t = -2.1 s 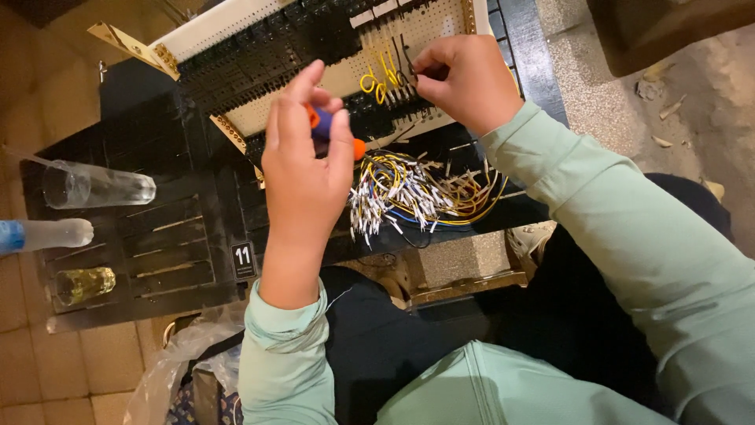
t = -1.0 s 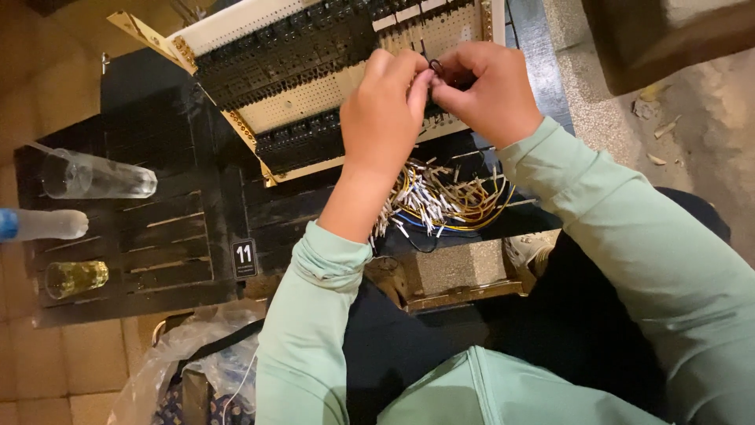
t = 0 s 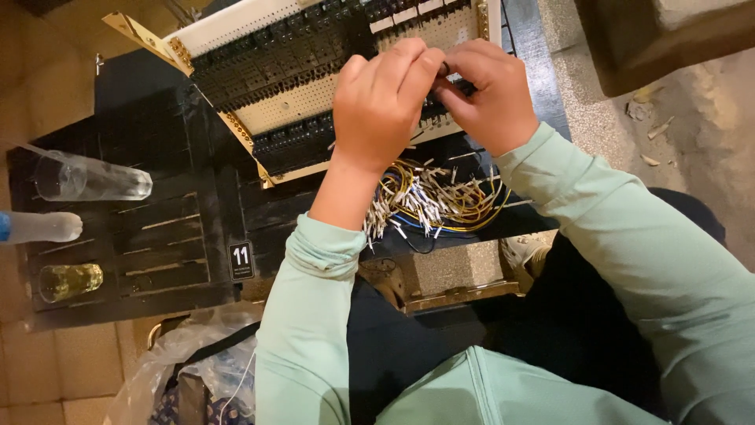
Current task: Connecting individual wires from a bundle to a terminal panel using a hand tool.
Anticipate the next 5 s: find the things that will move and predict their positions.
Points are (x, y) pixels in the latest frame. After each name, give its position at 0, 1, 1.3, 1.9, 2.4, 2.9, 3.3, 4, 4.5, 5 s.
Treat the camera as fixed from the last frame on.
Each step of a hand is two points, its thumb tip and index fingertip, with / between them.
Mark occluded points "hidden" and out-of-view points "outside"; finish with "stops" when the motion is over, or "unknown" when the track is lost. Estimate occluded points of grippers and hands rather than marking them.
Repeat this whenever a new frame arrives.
blue and orange screwdriver: (372, 118) (383, 109) (389, 101) (399, 87) (342, 134) (408, 159) (419, 153) (432, 166) (428, 156) (397, 120)
short black wire: (442, 68) (450, 58) (423, 71) (425, 75) (422, 81) (419, 81) (420, 80) (423, 76) (427, 76) (423, 87)
left hand: (418, 58)/(434, 54) (443, 70)/(451, 78) (407, 64)/(419, 45) (415, 74)/(421, 72) (351, 132)/(343, 59) (421, 151)/(415, 101) (433, 145)/(421, 98) (446, 159)/(417, 93) (448, 153)/(431, 87) (425, 99)/(425, 101)
right hand: (443, 82)/(434, 74) (441, 65)/(431, 38) (426, 77)/(427, 51) (427, 82)/(429, 60) (431, 82)/(420, 75) (429, 84)/(415, 69) (432, 82)/(417, 65) (434, 79)/(420, 64) (443, 81)/(423, 63) (450, 66)/(423, 76)

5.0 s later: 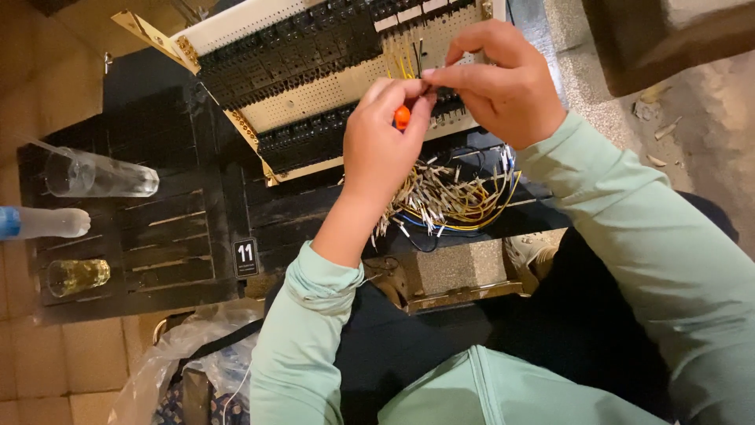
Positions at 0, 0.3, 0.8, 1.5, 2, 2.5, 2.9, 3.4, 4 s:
blue and orange screwdriver: (401, 118) (398, 112) (412, 130) (390, 104) (389, 104) (384, 80) (374, 86) (396, 98) (404, 104)
short black wire: (427, 85) (444, 75) (447, 53) (413, 64) (418, 61) (413, 61) (410, 66) (425, 71) (431, 72)
left hand: (429, 97)/(429, 99) (424, 73)/(438, 72) (417, 112)/(443, 77) (408, 88)/(411, 95) (418, 85)/(419, 85) (397, 64)/(420, 39) (395, 78)/(404, 50) (427, 85)/(424, 80) (432, 87)/(431, 88)
right hand: (455, 64)/(428, 74) (433, 65)/(424, 36) (429, 26)/(422, 28) (427, 34)/(419, 37) (427, 34)/(421, 35) (436, 47)/(423, 56) (427, 62)/(425, 54) (431, 69)/(435, 68) (433, 73)/(435, 70)

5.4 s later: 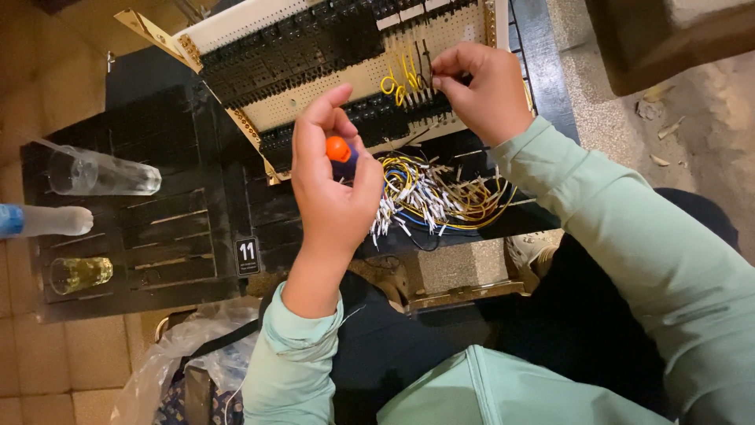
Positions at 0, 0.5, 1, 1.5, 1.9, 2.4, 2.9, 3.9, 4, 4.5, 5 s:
blue and orange screwdriver: (344, 159) (372, 155) (378, 152) (402, 135) (410, 126) (439, 149) (448, 158) (444, 149) stops
left hand: (361, 153)/(349, 95) (385, 151)/(376, 104) (391, 148)/(383, 104) (402, 136)/(386, 102) (416, 140)/(400, 114) (450, 177)/(471, 172) (475, 178)/(495, 185) (461, 195)/(473, 180) (469, 190)/(477, 190) (454, 187)/(481, 192) (464, 187)/(482, 190)
right hand: (436, 77)/(434, 70) (435, 79)/(435, 70) (436, 80)/(436, 72) (435, 86)/(435, 81) (433, 84)/(435, 79) (436, 85)/(445, 64) (442, 81)/(435, 65) (423, 92)/(425, 72) (425, 95)/(427, 72) (435, 87)/(425, 71) (425, 91)/(425, 70)

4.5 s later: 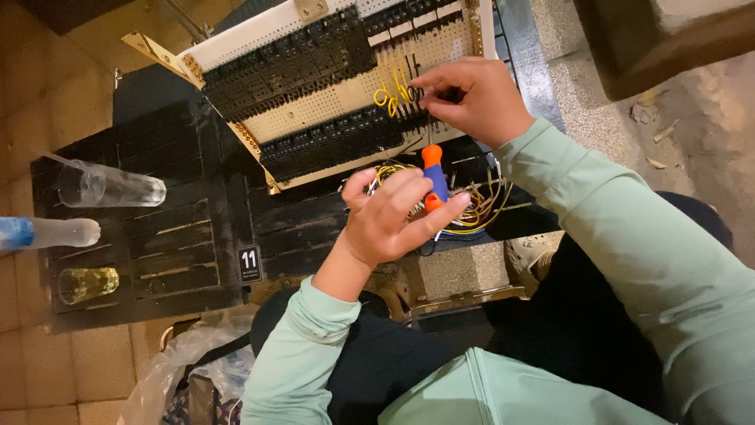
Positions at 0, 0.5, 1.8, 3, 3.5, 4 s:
blue and orange screwdriver: (433, 163) (433, 160) (380, 144) (426, 83) (429, 71) (406, 130)
left hand: (442, 193)/(466, 198) (452, 193)/(467, 196) (374, 193)/(349, 178) (428, 114)/(453, 104) (457, 89)/(424, 58) (414, 157)/(405, 153)
right hand: (424, 98)/(414, 84) (415, 102)/(414, 83) (432, 83)/(422, 66) unknown

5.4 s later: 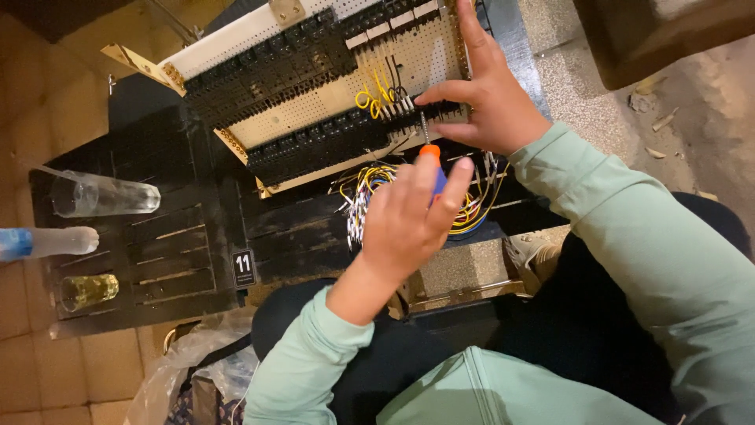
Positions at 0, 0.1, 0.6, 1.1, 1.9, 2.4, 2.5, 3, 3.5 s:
left hand: (452, 188)/(457, 166) (441, 179)/(450, 167) (434, 188)/(439, 186) (435, 188)/(443, 187) (460, 182)/(465, 160) (448, 180)/(448, 184) (446, 177)/(448, 181) (450, 177)/(439, 163) (451, 179)/(453, 168)

